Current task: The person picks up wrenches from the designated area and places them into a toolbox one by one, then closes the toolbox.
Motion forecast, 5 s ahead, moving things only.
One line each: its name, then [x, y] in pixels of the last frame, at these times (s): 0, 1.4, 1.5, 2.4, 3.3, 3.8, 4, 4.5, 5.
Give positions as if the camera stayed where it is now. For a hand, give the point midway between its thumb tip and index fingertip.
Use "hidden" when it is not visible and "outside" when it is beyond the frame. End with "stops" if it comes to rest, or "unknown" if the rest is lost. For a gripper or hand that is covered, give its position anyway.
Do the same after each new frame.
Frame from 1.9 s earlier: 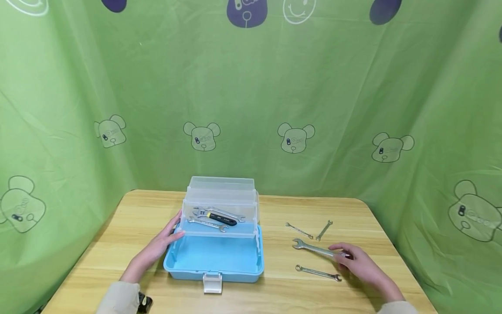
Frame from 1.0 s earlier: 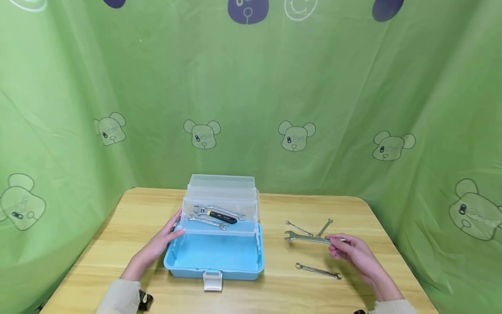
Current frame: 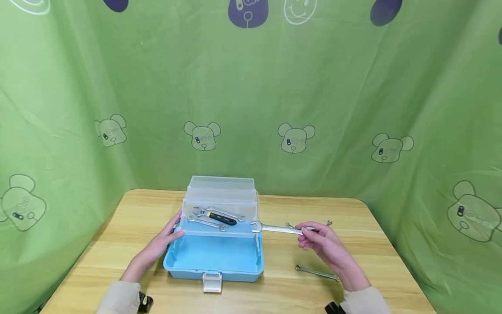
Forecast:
large silver open-end wrench: [282, 229] [221, 224] [218, 224] [217, 227] stops
right hand: [309, 229] [249, 221] [248, 223] [247, 227] stops

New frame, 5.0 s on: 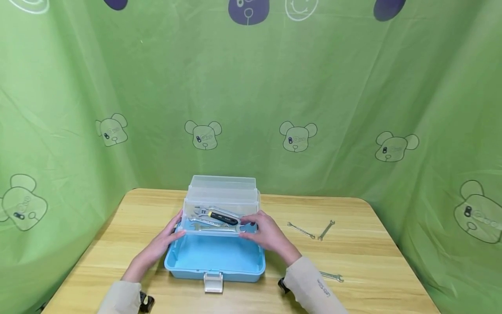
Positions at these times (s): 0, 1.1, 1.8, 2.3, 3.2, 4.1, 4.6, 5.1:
small silver wrench: [301, 230] [301, 230] [302, 230] [302, 232] [299, 235] [296, 230] [294, 218] [291, 207]
right hand: [251, 226] [324, 223] [322, 236] [320, 237] [320, 239] [314, 229] [314, 219] [312, 210]

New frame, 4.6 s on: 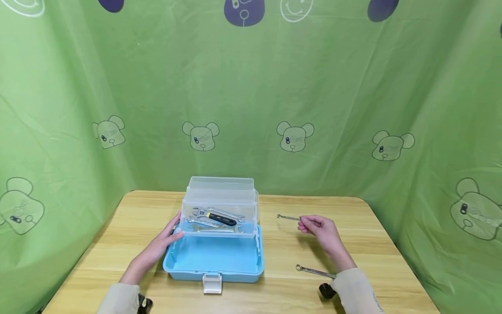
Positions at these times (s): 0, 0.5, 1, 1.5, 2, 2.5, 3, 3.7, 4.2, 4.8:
small silver wrench: [293, 218] [289, 207] [281, 206] [260, 200] [241, 196] [234, 195] stops
right hand: [313, 218] [310, 210] [303, 207] [283, 199] [260, 194] [252, 196] [257, 194] [259, 194] [260, 192] [310, 204]

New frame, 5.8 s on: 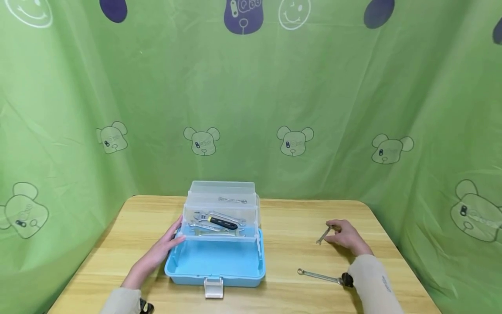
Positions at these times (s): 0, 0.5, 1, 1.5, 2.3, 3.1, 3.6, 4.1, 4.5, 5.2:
small silver wrench: [325, 234] [317, 238] [310, 236] [311, 234] [312, 232] [314, 231] [315, 231] [316, 227] [304, 216] [284, 206]
right hand: [337, 229] [336, 233] [334, 237] [334, 238] [334, 234] [334, 231] [334, 232] [333, 225] [326, 215] [306, 205]

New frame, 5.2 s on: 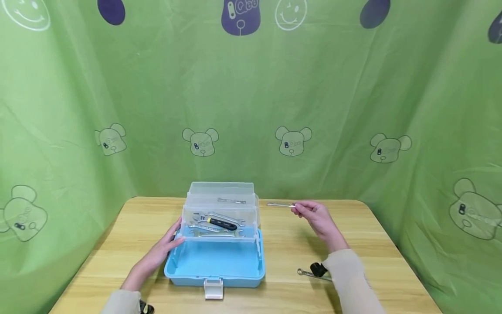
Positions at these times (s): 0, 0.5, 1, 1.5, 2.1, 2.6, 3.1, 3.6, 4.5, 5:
small silver wrench: [282, 206] [257, 200] [239, 200] [236, 201] [232, 202] [229, 201] stops
right hand: [305, 204] [281, 199] [262, 198] [257, 199] [255, 202] [254, 202] [254, 202] [255, 202] [307, 223] [343, 260]

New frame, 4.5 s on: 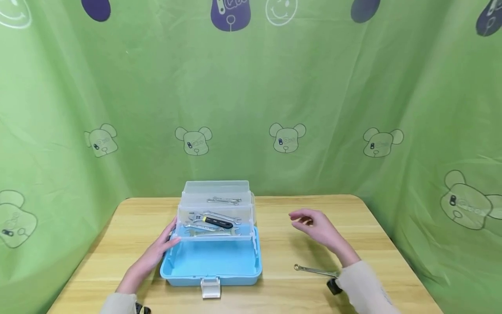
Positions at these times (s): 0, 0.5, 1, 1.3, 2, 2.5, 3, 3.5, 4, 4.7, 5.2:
medium silver combination wrench: [317, 271] [317, 271] [317, 271] [317, 269] [312, 262] [310, 248] [321, 227] [326, 230] [318, 233] [312, 238] [300, 231]
right hand: [302, 219] [339, 254] [342, 269] [342, 270] [335, 265] [331, 256] [327, 239] [325, 227] [331, 217] [329, 217] [323, 214]

